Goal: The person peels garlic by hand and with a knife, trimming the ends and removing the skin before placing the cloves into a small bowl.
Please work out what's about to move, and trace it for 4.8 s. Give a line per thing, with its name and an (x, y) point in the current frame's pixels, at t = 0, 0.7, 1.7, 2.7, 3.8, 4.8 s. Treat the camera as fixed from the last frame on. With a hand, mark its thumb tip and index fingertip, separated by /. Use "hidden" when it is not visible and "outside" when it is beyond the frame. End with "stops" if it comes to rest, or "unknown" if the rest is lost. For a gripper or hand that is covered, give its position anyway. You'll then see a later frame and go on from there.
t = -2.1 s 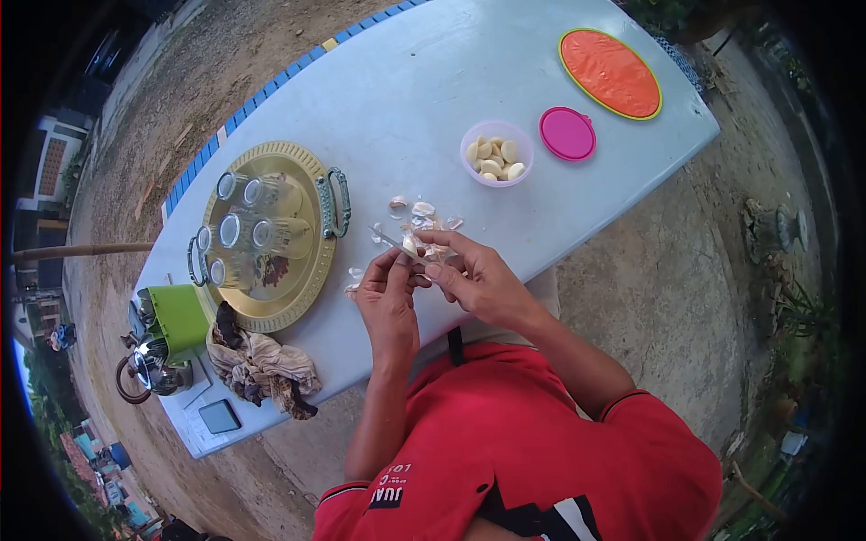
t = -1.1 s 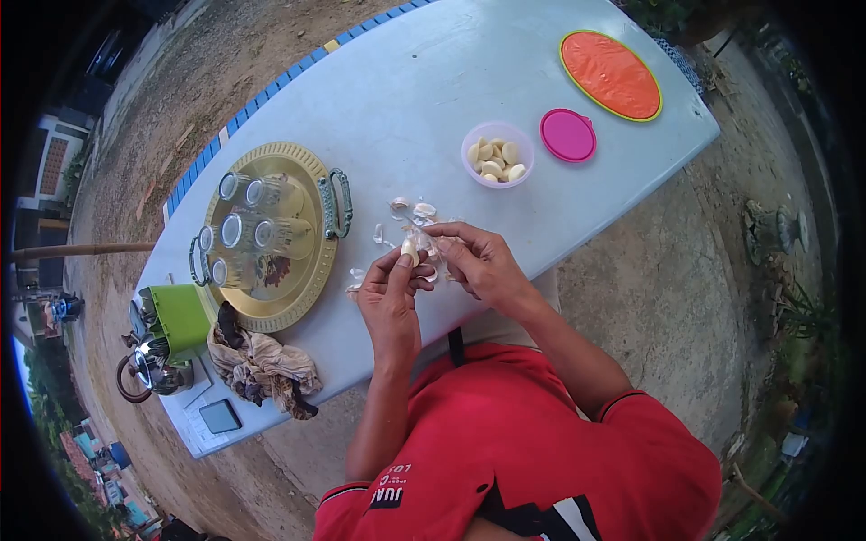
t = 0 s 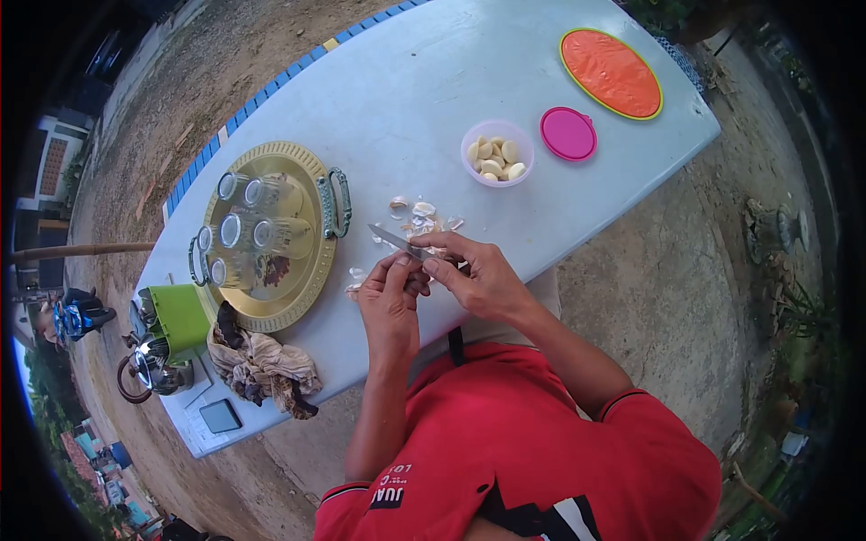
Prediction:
yellow-handled knife: (426, 256) (433, 252) (432, 253) (438, 240) (453, 258) (466, 221)
left hand: (402, 259)/(411, 255) (401, 261)/(412, 250) (399, 259)/(407, 244) (407, 264)/(412, 250) (502, 139)/(500, 129) (365, 298)/(355, 281)
right hand: (431, 267)/(419, 243) (441, 250)/(429, 233) (434, 256)/(417, 241) (446, 242)/(427, 233) (443, 263)/(458, 237) (463, 229)/(471, 207)

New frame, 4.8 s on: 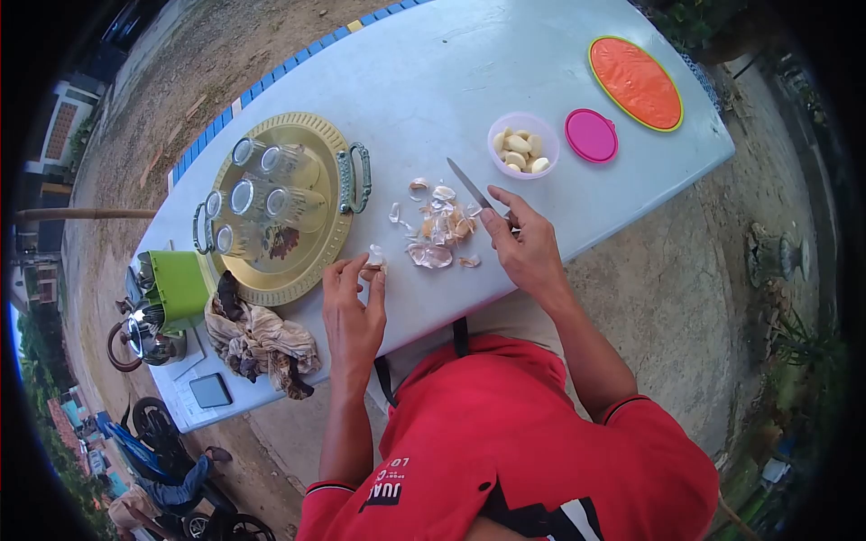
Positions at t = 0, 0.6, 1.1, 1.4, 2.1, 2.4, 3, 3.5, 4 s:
yellow-handled knife: (489, 208) (492, 214) (442, 252) (436, 247) (459, 239) (493, 220) (453, 246) (473, 251) (513, 214)
unpeeled garlic bulb piece: (374, 266) (396, 270) (404, 264) (408, 264) (399, 257) (409, 252) (422, 263) (424, 262) (411, 253)
tan unpeeled garlic clove: hidden hidden hidden hidden hidden hidden hidden (438, 256) (494, 221)
left hand: (379, 276)/(369, 259) (399, 277)/(387, 263) (412, 273)/(397, 252) (414, 273)/(404, 251) (404, 263)/(392, 247) (415, 260)/(400, 241) (429, 272)/(420, 250) (429, 273)/(418, 251) (414, 263)/(406, 235)
right hand: (486, 215)/(494, 195) (478, 224)/(489, 191) (422, 263)/(419, 254) (413, 262)/(408, 257) (432, 245)/(440, 243) (479, 216)/(485, 216) (427, 260)/(421, 257) (445, 246)/(438, 247) (499, 211)/(503, 203)

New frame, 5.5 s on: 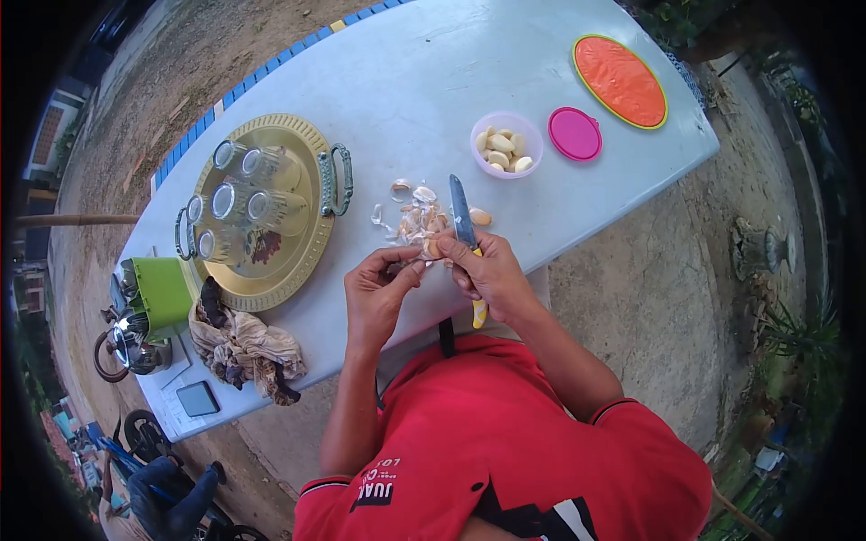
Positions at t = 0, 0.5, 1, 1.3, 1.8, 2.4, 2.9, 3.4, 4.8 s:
yellow-handled knife: (470, 246) (511, 224) (497, 235) (497, 234) (509, 228) (428, 264) (427, 261) (429, 258) (437, 253)
small garlic clove: (401, 185) (401, 185) (401, 185) (401, 185) (405, 179) (405, 257) (405, 254) (410, 255) (417, 246)
unpeeled garlic bulb piece: (432, 248) (480, 217) (475, 236) stops
left hand: (423, 266)/(418, 252) (411, 266)/(410, 253) (438, 241)/(438, 210) (439, 252)/(442, 222) (397, 192)/(405, 172) (405, 253)/(415, 242) (407, 251)/(417, 249) (411, 255)/(421, 252) (403, 243)/(413, 240)
right hand: (445, 240)/(438, 242) (484, 216)/(482, 219) (482, 234)/(489, 227) (481, 234)/(488, 229) (496, 227)/(499, 220) (433, 271)/(421, 244) (430, 266)/(420, 246) (431, 261)/(420, 254) (443, 240)/(438, 253)

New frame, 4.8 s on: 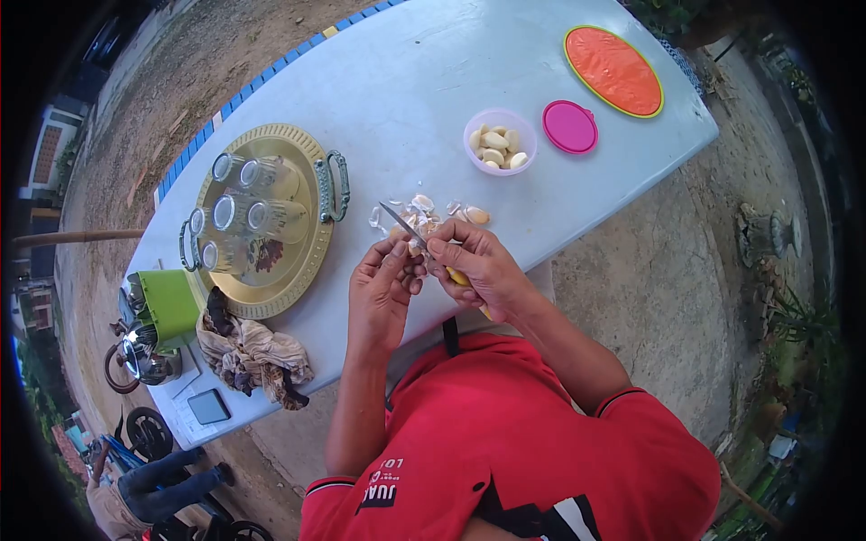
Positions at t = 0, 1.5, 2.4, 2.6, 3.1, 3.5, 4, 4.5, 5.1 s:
yellow-handled knife: (433, 254) (416, 269) (429, 271) (440, 278) (414, 271) (435, 249) (437, 245) (419, 258) (429, 259)
small garlic clove: (414, 248) (398, 251) (398, 255) (406, 257) (377, 256) (388, 254) (392, 245) (399, 245) (400, 245)
left hand: (400, 246)/(409, 242) (388, 262)/(393, 238) (387, 260)/(393, 242) (393, 258)/(400, 247) (383, 266)/(377, 242) (392, 269)/(387, 239) (387, 253)/(388, 229) stops
right hand: (438, 241)/(434, 254) (417, 271)/(407, 245) (424, 261)/(405, 252) (430, 257)/(415, 244) (409, 254)/(395, 245) (421, 227)/(412, 215) (434, 237)/(431, 228) (420, 261)/(408, 242) (432, 253)/(412, 245)

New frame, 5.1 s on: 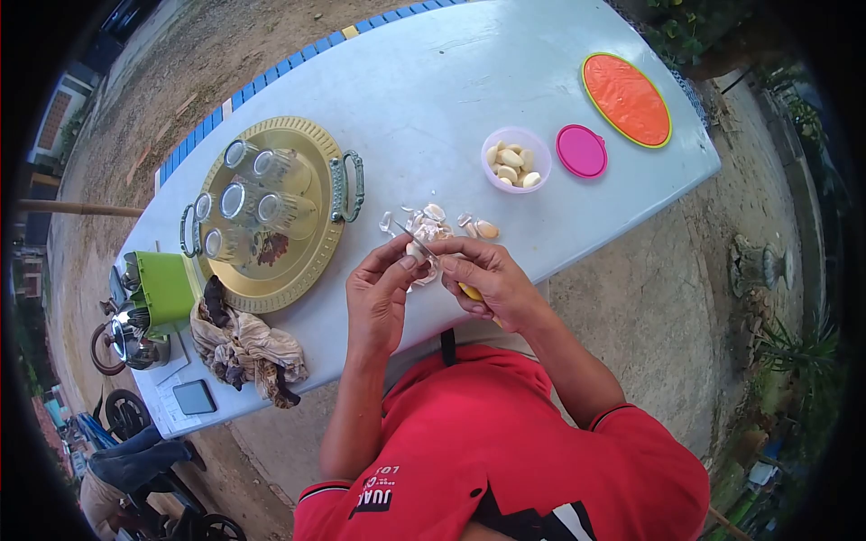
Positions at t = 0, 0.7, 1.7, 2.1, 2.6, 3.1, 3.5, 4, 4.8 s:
right hand: (448, 263)/(427, 252) (449, 258)/(430, 243) (458, 250)/(435, 249) (457, 250)/(437, 245) (446, 249)/(434, 244) (434, 274)/(425, 240) (439, 265)/(424, 251) (459, 244)/(437, 244) (452, 256)/(433, 249)

